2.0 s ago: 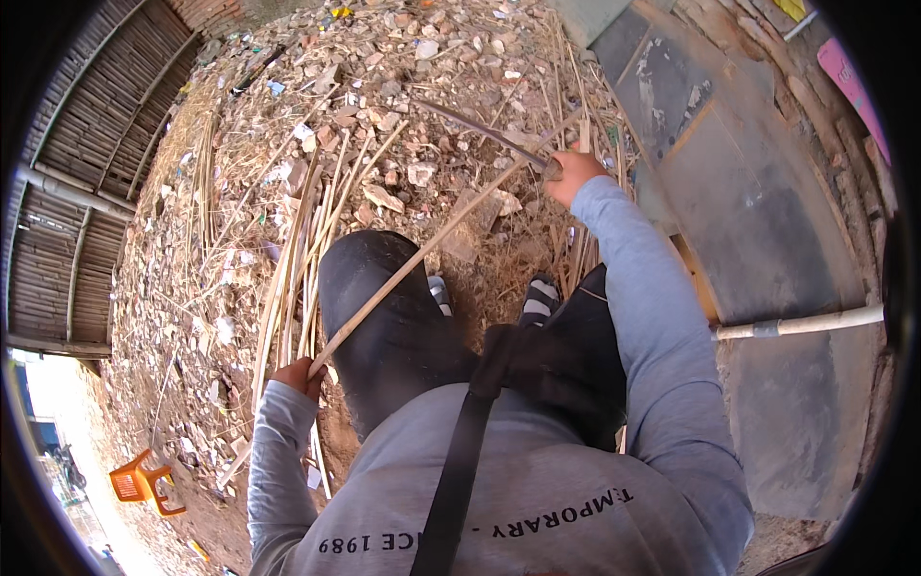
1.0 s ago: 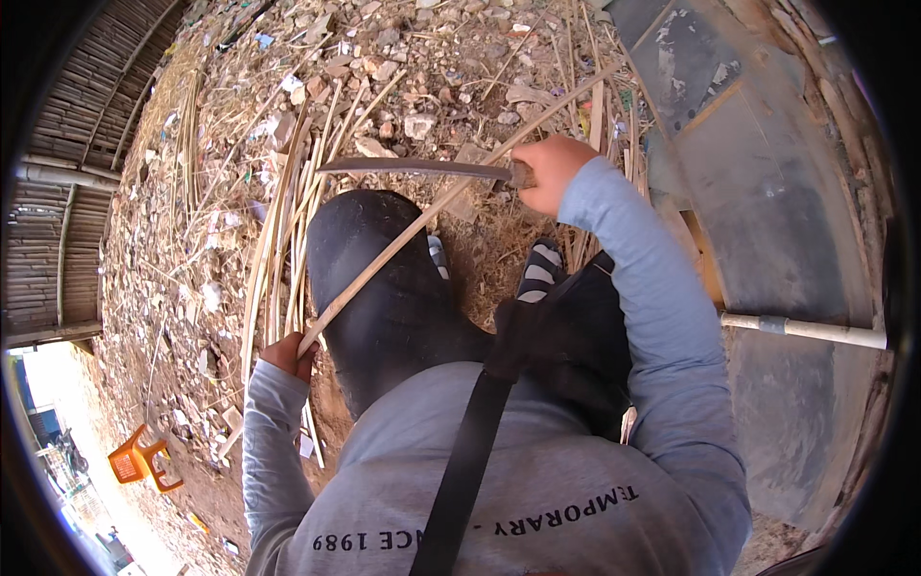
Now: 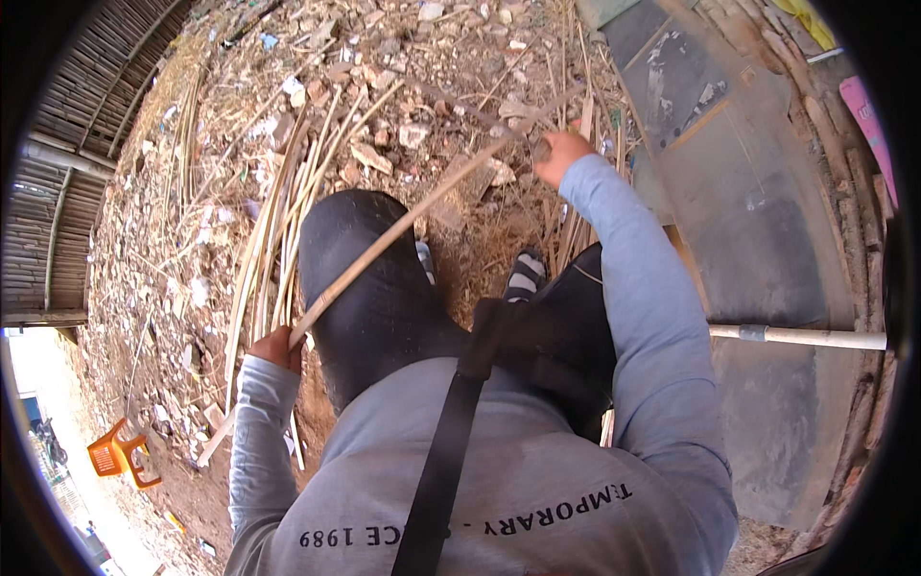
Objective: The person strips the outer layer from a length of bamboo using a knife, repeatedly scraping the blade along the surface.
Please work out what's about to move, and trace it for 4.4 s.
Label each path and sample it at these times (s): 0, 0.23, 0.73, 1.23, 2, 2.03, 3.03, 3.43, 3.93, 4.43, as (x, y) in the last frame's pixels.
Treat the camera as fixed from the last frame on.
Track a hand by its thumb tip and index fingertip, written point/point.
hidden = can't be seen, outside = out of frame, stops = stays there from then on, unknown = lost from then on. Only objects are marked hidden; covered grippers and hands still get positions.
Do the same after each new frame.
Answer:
long bamboo strip: (410, 217) (413, 219) (409, 211) (408, 215) (404, 217) (408, 217) (404, 213) (402, 210) (406, 196) (390, 173)
long knife with wooden handle: (482, 117) (470, 140) (469, 122) (463, 119) (490, 118) (504, 119) (447, 133) (516, 106) (607, 84) (599, 69)
left hand: (300, 336)/(289, 341) (300, 334)/(290, 339) (299, 332)/(288, 339) (299, 334)/(288, 340) (299, 334)/(288, 340) (303, 328)/(291, 335) (299, 331)/(290, 336) (295, 329)/(286, 335) (308, 333)/(304, 335) (313, 338)/(292, 321)
right hand: (534, 159)/(536, 149) (527, 182)/(528, 167) (524, 171)/(527, 160) (540, 168)/(543, 145) (534, 173)/(536, 157) (543, 169)/(546, 155) (534, 167)/(540, 148) (552, 168)/(552, 153) (589, 130)/(597, 126) (580, 120)/(587, 120)

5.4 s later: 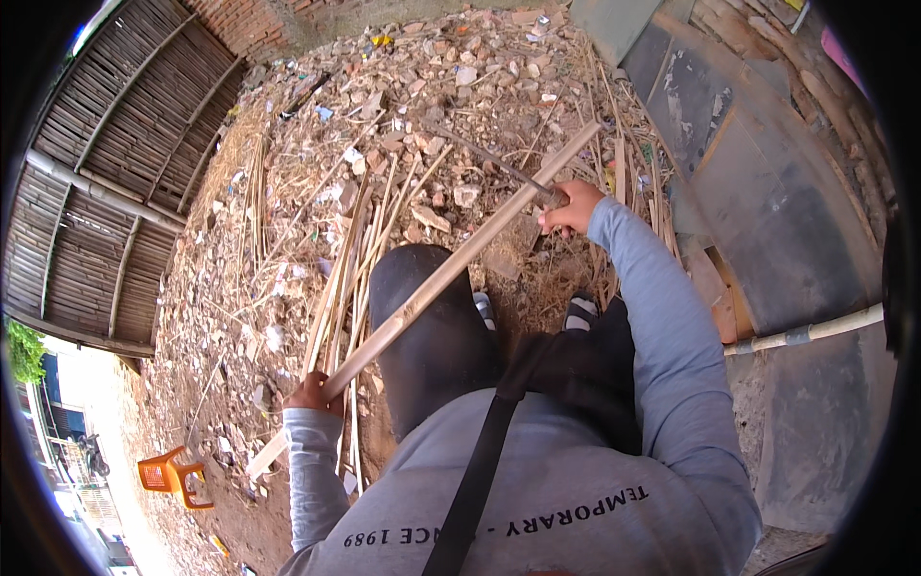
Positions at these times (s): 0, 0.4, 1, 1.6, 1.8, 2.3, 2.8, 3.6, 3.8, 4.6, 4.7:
long bamboo strip: (443, 276) (457, 263) (463, 254) (463, 259) (457, 257) (459, 261) (412, 308) (445, 279) (459, 266) stops
long knife with wooden handle: (499, 163) (457, 239) (464, 203) (514, 173) (500, 160) (494, 173) (539, 175) (498, 216) (481, 231) (475, 194) (473, 195)
left hand: (339, 391)/(324, 378) (370, 368)/(359, 368) (377, 375)/(368, 371) (375, 369)/(366, 370) (376, 371)/(366, 373) (379, 371)/(369, 371) (382, 359)/(371, 352) (381, 349)/(353, 354) (384, 350)/(361, 363) (393, 364)/(383, 366) (393, 362)/(385, 365)
right hand: (542, 221)/(546, 211) (530, 253)/(536, 236) (528, 242)/(532, 231) (551, 221)/(557, 210) (542, 215)/(548, 200) (544, 220)/(553, 197) (584, 204)/(580, 174) (561, 238)/(571, 220) (551, 252)/(557, 232) (547, 233)/(549, 215) (542, 231)/(544, 215)

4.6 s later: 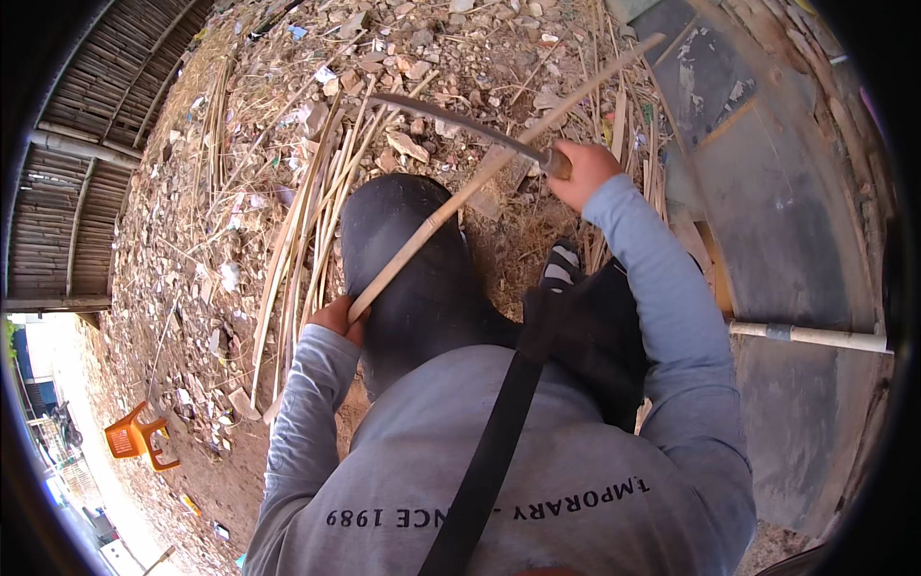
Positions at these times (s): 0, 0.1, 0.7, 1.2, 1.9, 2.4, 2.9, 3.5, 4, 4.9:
long bamboo strip: (453, 204) (451, 202) (447, 203) (442, 199) (444, 188) (439, 185) (436, 177) (440, 175) (435, 165) (444, 161)
long knife with wooden handle: (472, 125) (469, 126) (496, 105) (447, 157) (445, 129) (470, 122) (525, 64) (489, 92) (485, 96) (460, 139)
right hand: (550, 179)/(553, 160) (545, 176)/(548, 159) (553, 163)/(556, 150) (541, 181)/(540, 162) (532, 170)/(536, 151) (544, 162)/(561, 147) (570, 130)/(586, 119) (575, 144)/(583, 125) (562, 153)/(569, 138) (532, 181)/(542, 162)

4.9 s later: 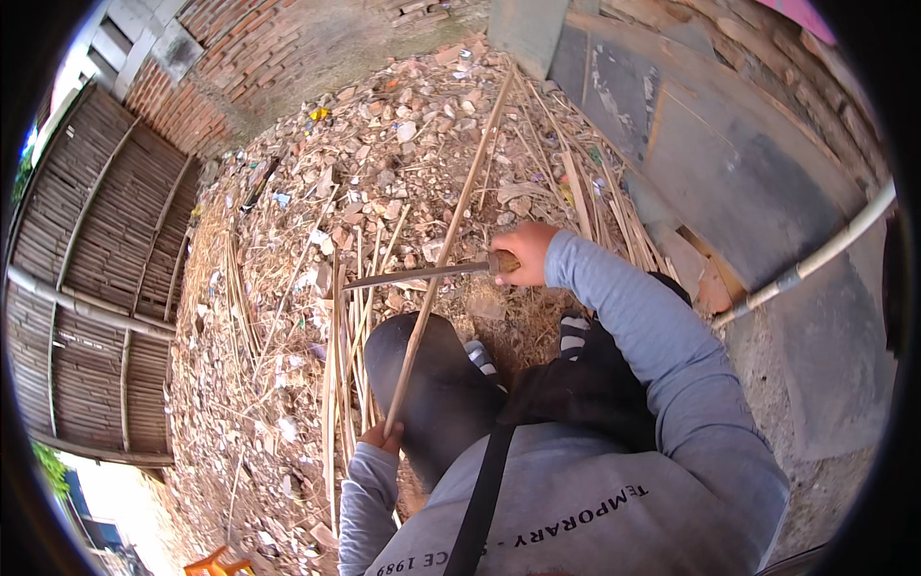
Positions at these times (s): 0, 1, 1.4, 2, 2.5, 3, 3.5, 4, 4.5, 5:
long bamboo strip: (433, 288) (428, 298) (437, 305) (437, 302) (439, 312) (440, 311) (441, 309) (453, 324) stops
long knife with wooden handle: (432, 271) (433, 296) (437, 293) (453, 224) (439, 270) (462, 226) (435, 247) (468, 229) (445, 244) (462, 262)
left hand: (401, 423)/(398, 431) (397, 427)/(389, 431) (400, 427)/(393, 429) (400, 428)/(393, 430) (404, 428)/(398, 434) (404, 428)/(401, 435) (396, 440)/(392, 448) (406, 451)/(405, 458) stops
right hand: (501, 281)/(505, 261) (493, 287)/(500, 271) (512, 271)/(515, 261) (514, 247)/(519, 236) (514, 269)/(520, 251) (518, 245)/(521, 232) (508, 262)/(511, 250) (516, 256)/(518, 238) (518, 265)/(521, 252) (511, 273)/(512, 254)

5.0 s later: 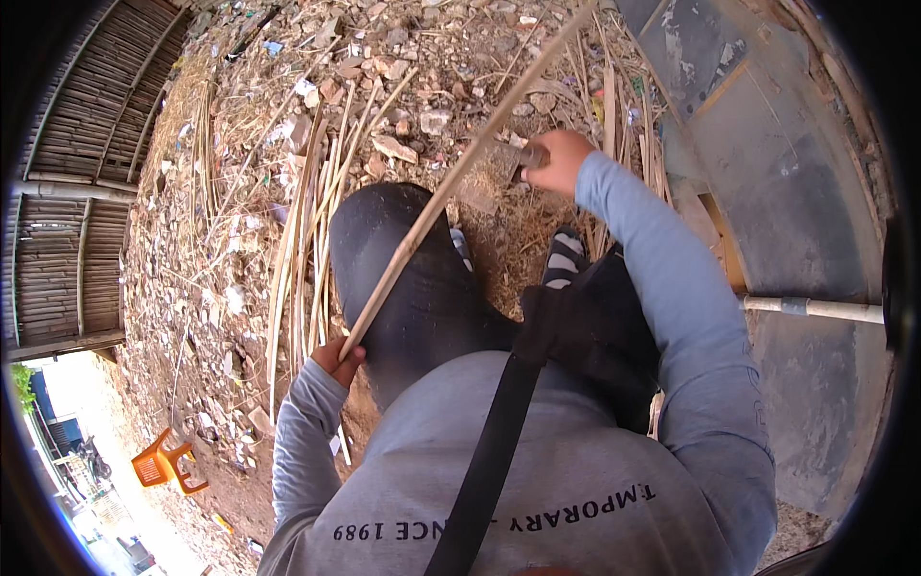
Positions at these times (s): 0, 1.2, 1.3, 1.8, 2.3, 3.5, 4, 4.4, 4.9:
long bamboo strip: (436, 204) (430, 186) (424, 194) (409, 198) (397, 200) (421, 182) (420, 195) (435, 210) (431, 203)
long knife with wooden handle: (468, 140) (479, 83) (484, 81) (458, 133) (419, 144) (465, 109) (422, 158) (430, 161) (456, 110)
left hand: (362, 348)/(361, 354) (353, 353)/(356, 367) (354, 351)/(349, 355) (354, 347)/(328, 342) (351, 343)/(339, 351) (344, 341)/(333, 335) (341, 349)/(328, 342) (346, 347)/(331, 336) (345, 343)/(333, 330)
right hand: (524, 167)/(529, 147) (547, 135)/(555, 117) (551, 134)/(561, 113) (541, 160)/(547, 139) (523, 155)/(524, 136) (530, 158)/(536, 147) (522, 171)/(520, 151) (525, 181)/(522, 155) (532, 153)/(529, 139)

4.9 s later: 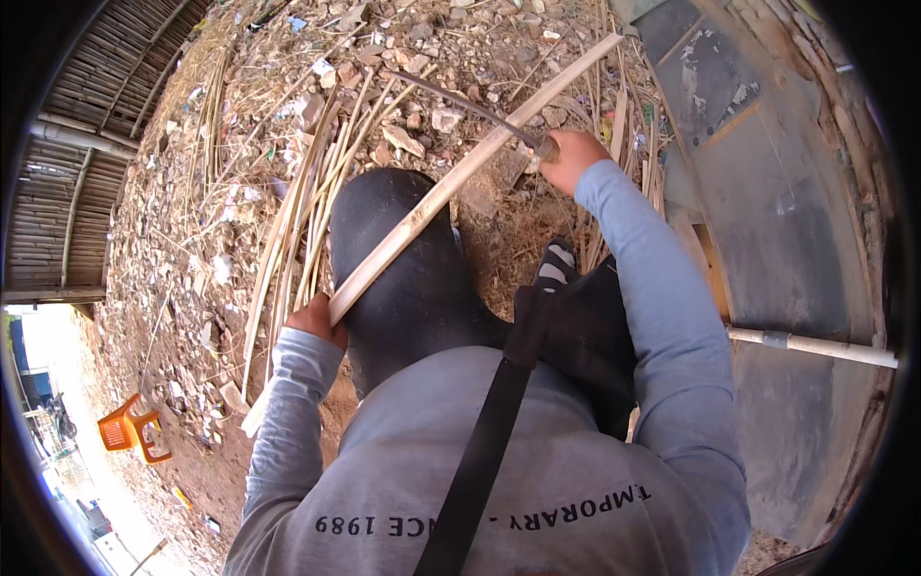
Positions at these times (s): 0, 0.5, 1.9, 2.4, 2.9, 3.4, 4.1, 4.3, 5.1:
long bamboo strip: (439, 196) (435, 180) (452, 176) (445, 185) (450, 183) (452, 183) (452, 179) (446, 181) (441, 181)
long knife with wooden handle: (478, 109) (473, 113) (509, 83) (492, 104) (500, 99) (497, 102) (498, 105) (460, 135) (448, 146)
right hand: (545, 161)/(544, 148) (534, 157)/(539, 139) (555, 154)/(570, 136) (551, 162)/(568, 136) (553, 147)/(562, 136) (559, 152)/(567, 138) (549, 161)/(555, 145) (537, 178)/(539, 157) (531, 178)/(534, 162)

